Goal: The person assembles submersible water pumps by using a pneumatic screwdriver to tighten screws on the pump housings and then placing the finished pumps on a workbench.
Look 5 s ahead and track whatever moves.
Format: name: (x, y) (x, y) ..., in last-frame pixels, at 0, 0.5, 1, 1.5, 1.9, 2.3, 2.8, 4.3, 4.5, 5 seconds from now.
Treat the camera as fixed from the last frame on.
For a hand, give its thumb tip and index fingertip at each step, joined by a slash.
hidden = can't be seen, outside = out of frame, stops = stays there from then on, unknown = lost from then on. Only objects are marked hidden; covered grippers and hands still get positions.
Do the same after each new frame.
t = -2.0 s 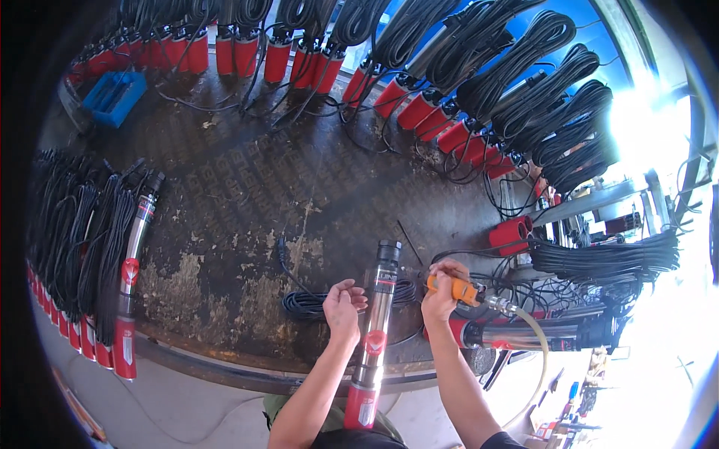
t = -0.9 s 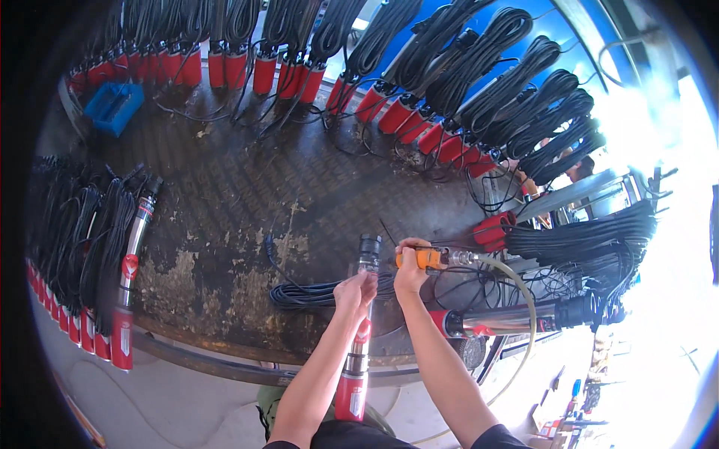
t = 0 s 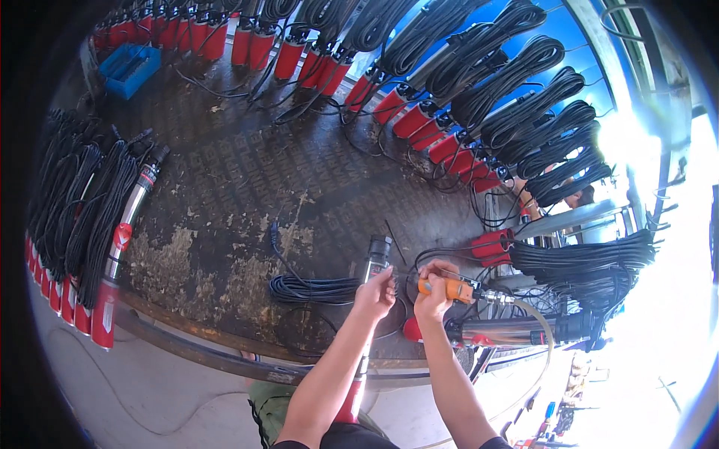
steel submersible pump with red base: (364, 342) (364, 342) (364, 327) (363, 335) (322, 330) (314, 331) (354, 369) (373, 374) stops
orange pneumatic screwdriver: (452, 290) (434, 262) (421, 255) (449, 368) (399, 366) (414, 369) stops
long shiny metal cable guard strip: hidden hidden hidden hidden hidden (494, 381) (494, 381) (500, 391) (460, 418) (472, 438)
left hand: (388, 268)/(390, 273) (382, 271)/(389, 274) (370, 361)/(350, 337) (360, 355)/(337, 330) (324, 341)/(289, 312) (305, 332)/(280, 303) (330, 359)/(317, 338) (400, 402)/(399, 389) (437, 398)/(436, 386) (420, 398)/(421, 391)
right hand: (432, 277)/(437, 264) (415, 253)/(420, 245) (400, 247)/(404, 243) (444, 339)/(435, 327) (403, 356)/(385, 351) (342, 296)/(325, 295) (320, 416)/(341, 399) (454, 397)/(457, 396) (398, 421)/(409, 416) (437, 399)/(438, 392)

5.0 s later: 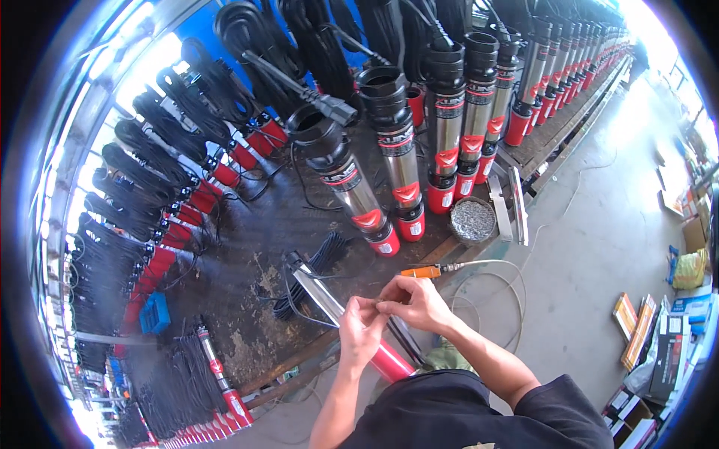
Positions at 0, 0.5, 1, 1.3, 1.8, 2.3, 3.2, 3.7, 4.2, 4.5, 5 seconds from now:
steel submersible pump with red base: (340, 317) (348, 317) (325, 311) (323, 317) (340, 308) (351, 306) (344, 307) (355, 312) stops
long shiny metal cable guard strip: (404, 337) (380, 295) (287, 212) (302, 195) (266, 250) (301, 270) (306, 296) (319, 299) (322, 299) (319, 300) (314, 303)
left hand: (384, 311)/(375, 305) (337, 269)/(326, 262) (286, 251)/(289, 249) (287, 261)/(292, 264) (292, 241)/(297, 244) (293, 239)/(300, 243) (325, 276)/(313, 284) (322, 273)/(307, 280) (319, 273)/(306, 281) (319, 274)/(306, 282) (323, 271)/(303, 274)
right hand: (383, 305)/(387, 295) (390, 321)/(401, 319) (294, 214)/(301, 221) (312, 193)/(318, 199) (296, 257)/(306, 254) (329, 274)/(336, 265) (337, 313)/(331, 290) (486, 226)/(492, 222) (477, 221)/(480, 219) (466, 214)/(466, 210) (308, 267)/(304, 265)

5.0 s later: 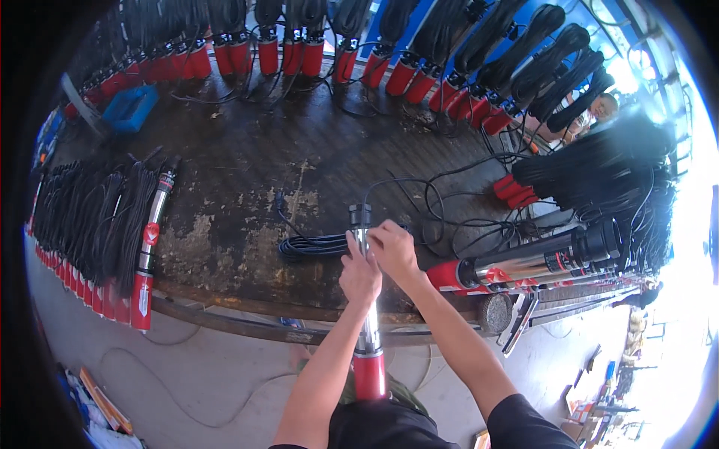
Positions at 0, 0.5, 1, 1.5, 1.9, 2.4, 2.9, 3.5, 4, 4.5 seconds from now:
orange pneumatic screwdriver: (440, 322) (440, 322) (440, 322) (429, 318) (438, 318) (433, 248) (413, 218) stops
right hand: (370, 242)/(369, 236) (374, 222)/(375, 220) (367, 232)/(370, 221) (437, 309)/(420, 317) (448, 311)/(429, 311) (411, 229)/(424, 209) (390, 210)/(396, 200) (389, 210)/(397, 201) (385, 213)/(392, 207) (386, 211)/(389, 199)

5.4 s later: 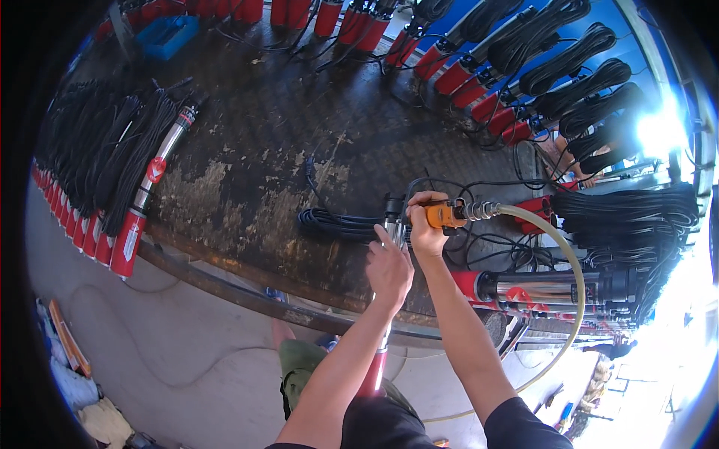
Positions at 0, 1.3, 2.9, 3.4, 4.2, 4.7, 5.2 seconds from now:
steel submersible pump with red base: (385, 301) (366, 307) (371, 301) stops
orange pneumatic screwdriver: (442, 216) (454, 404) (497, 413) (448, 398) (436, 341) (436, 348) (425, 334)
long shiny metal cable guard strip: (390, 281) (368, 275) (373, 275) (373, 275) (383, 273) stops
left hand: (402, 250)/(374, 228) (420, 283)/(413, 264) (427, 354)/(433, 358) (385, 341)/(387, 349) (385, 332)/(367, 337) (387, 329)/(368, 335) (377, 325)/(367, 328)
right hand: (414, 205)/(419, 199) (450, 386)/(459, 384) (486, 401)/(497, 396) (428, 384)/(439, 379) (417, 329)/(426, 322) (415, 336)/(425, 332) (403, 324)/(409, 321)

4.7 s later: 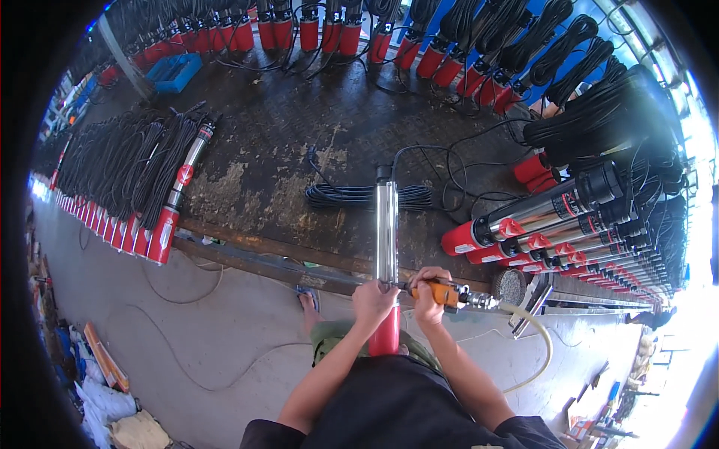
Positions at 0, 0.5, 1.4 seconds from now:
orange pneumatic screwdriver: (440, 294) (429, 284) (460, 316)
left hand: (398, 289)/(380, 297) (389, 286)/(379, 291) (381, 292)/(387, 297)
right hand: (419, 285)/(427, 278) (407, 276)/(411, 271) (440, 305)/(449, 295)

